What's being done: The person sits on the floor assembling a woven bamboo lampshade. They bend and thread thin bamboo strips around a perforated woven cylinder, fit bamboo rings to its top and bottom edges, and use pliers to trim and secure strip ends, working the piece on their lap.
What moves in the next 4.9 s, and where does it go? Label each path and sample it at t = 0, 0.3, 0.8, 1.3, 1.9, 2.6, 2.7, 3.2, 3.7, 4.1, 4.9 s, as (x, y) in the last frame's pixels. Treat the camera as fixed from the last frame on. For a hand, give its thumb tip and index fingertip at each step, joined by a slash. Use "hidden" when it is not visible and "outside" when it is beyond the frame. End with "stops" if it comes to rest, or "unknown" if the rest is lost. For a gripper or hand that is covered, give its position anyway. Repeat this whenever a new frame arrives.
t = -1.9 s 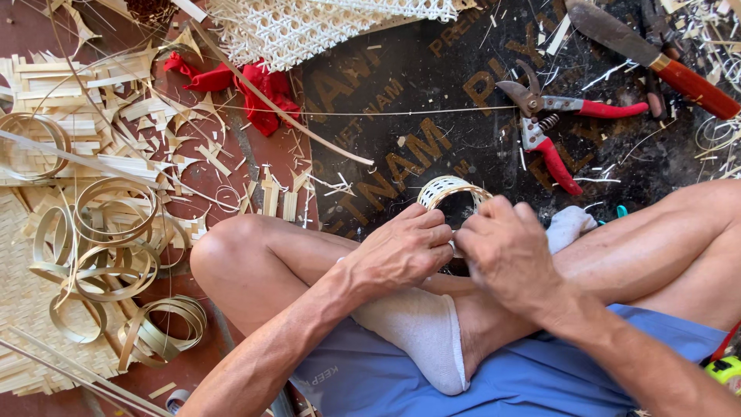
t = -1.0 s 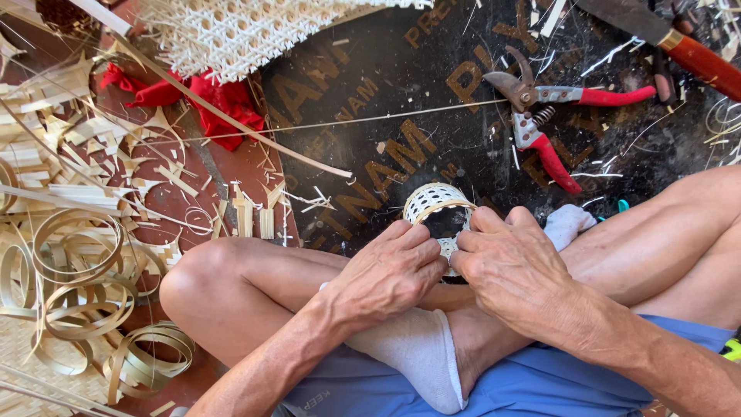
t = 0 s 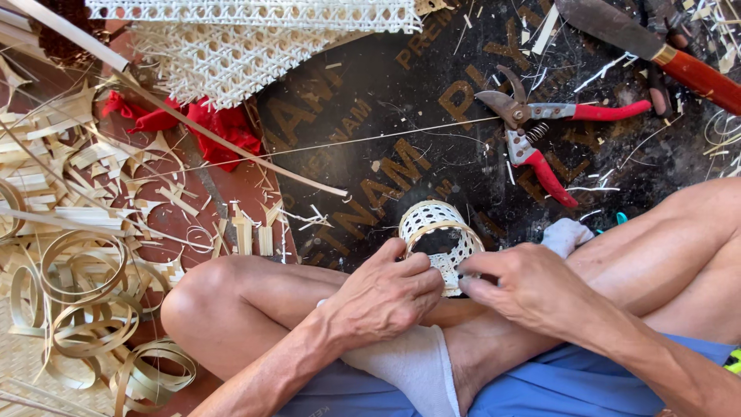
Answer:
white woven cylinder lampshade with bamboo rings: (439, 241) (435, 243) (422, 313) (385, 357) (401, 369) (406, 365) (410, 367) (399, 367) (401, 365) (405, 367) (408, 364)
left hand: (423, 312)/(429, 294) (422, 314)/(427, 298) (406, 386)/(429, 362) outside/(403, 407) outside/(406, 397) outside outside outside outside outside outside
right hand: (467, 286)/(463, 272) (464, 282)/(466, 279) (476, 366)/(458, 329) (435, 415)/(415, 394) (388, 331)/(390, 315) (448, 378)/(413, 341) (467, 392)/(438, 353) outside outside/(441, 414) outside/(449, 409) outside/(435, 400)

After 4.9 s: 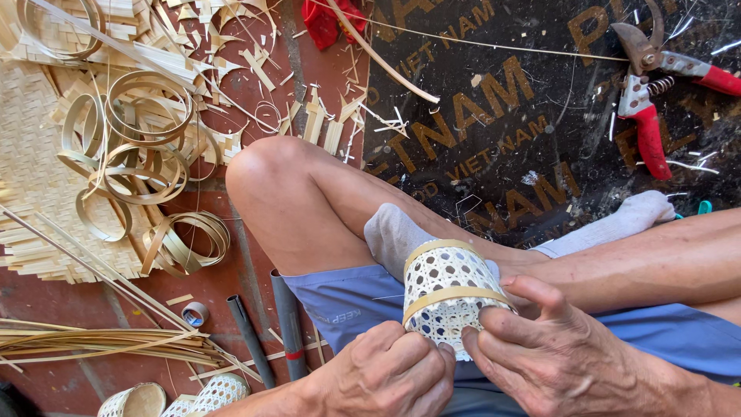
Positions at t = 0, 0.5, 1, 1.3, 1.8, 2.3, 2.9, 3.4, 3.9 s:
white woven cylinder lampshade with bamboo rings: (454, 297) (461, 298) (473, 348) (490, 385) (507, 319) (497, 373) (500, 377) (497, 382) (513, 320)
left hand: (431, 378)/(440, 360) (403, 380)/(428, 346) (446, 367)/(463, 340) (455, 372)/(464, 345) (480, 322)/(477, 294) (483, 355)/(500, 328) (474, 373)/(480, 349) (471, 370)/(477, 358) (471, 299)/(472, 271)
right hand: (505, 369)/(475, 335) (503, 369)/(478, 356) (518, 389)/(516, 372) (549, 410)/(532, 391) (599, 317)/(582, 274) (534, 349)/(533, 336) (545, 366)/(528, 328) (530, 372)/(529, 352) (566, 331)/(565, 299)

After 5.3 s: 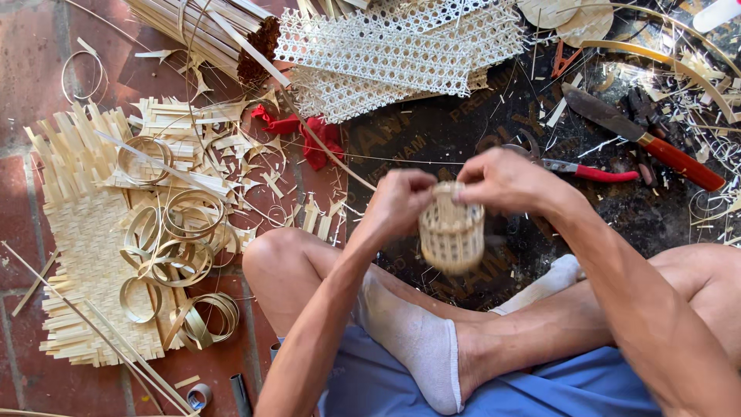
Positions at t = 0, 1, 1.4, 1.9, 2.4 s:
white woven cylinder lampshade with bamboo rings: (452, 229) (423, 370) (439, 386) (443, 397) (444, 398)
left hand: (442, 190)/(445, 187) outside outside outside outside
right hand: (450, 200)/(449, 194) outside/(460, 398) outside outside outside

